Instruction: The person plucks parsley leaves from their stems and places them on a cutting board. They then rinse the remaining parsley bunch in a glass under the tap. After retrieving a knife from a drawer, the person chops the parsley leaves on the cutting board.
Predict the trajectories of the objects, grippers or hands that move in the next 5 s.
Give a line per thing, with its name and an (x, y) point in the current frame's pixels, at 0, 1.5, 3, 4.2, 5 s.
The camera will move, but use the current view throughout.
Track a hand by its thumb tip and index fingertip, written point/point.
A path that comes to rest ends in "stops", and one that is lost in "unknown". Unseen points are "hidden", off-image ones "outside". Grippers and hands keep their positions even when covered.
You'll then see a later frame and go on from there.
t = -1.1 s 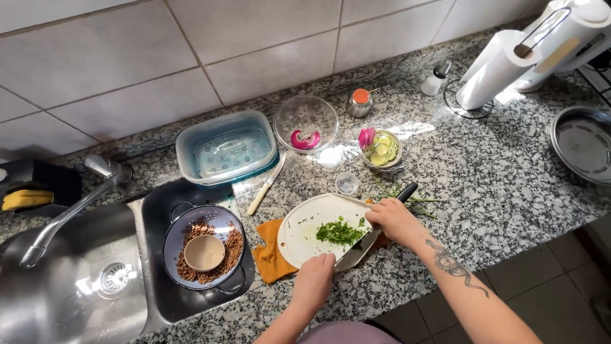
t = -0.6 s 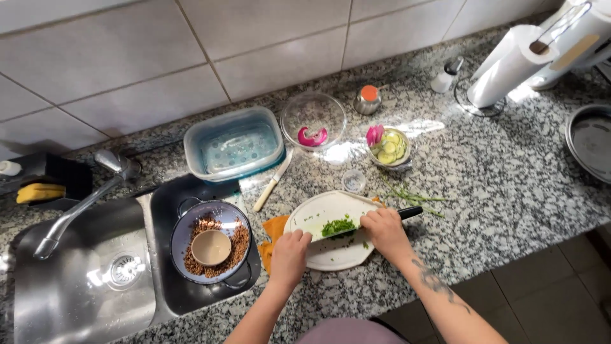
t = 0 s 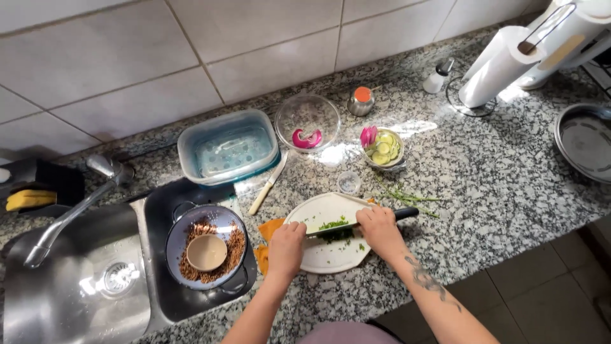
large black-handled kitchen knife: (355, 226) (351, 220) (348, 221) (346, 217) (355, 232)
left hand: (300, 235)/(300, 240) (291, 235)/(298, 236) (291, 232)/(293, 236) (294, 224)/(294, 228) (298, 243)/(299, 249)
right hand: (360, 225)/(362, 223) (356, 221)/(359, 222) (353, 222)/(356, 222) (352, 216)/(355, 214) (359, 235)/(360, 237)

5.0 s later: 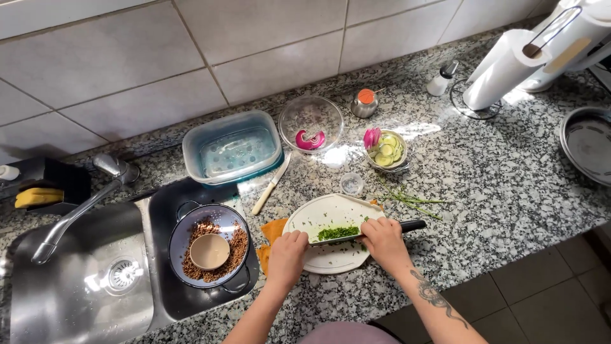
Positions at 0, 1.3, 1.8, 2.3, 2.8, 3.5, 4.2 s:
large black-handled kitchen knife: (358, 236) (355, 223) (353, 223) (362, 228) (359, 226) (356, 218) (351, 218)
left hand: (301, 247)/(302, 252) (301, 235)/(301, 239) (293, 237)/(300, 240) (304, 250)/(310, 251) (296, 242)/(305, 243) (304, 237)/(302, 238) (298, 231)/(299, 234)
right hand: (362, 239)/(363, 241) (357, 229)/(363, 230) (357, 223)/(359, 229) (367, 226)/(370, 229) (368, 226)/(366, 229) (359, 222)/(363, 222) (356, 218)/(358, 220)

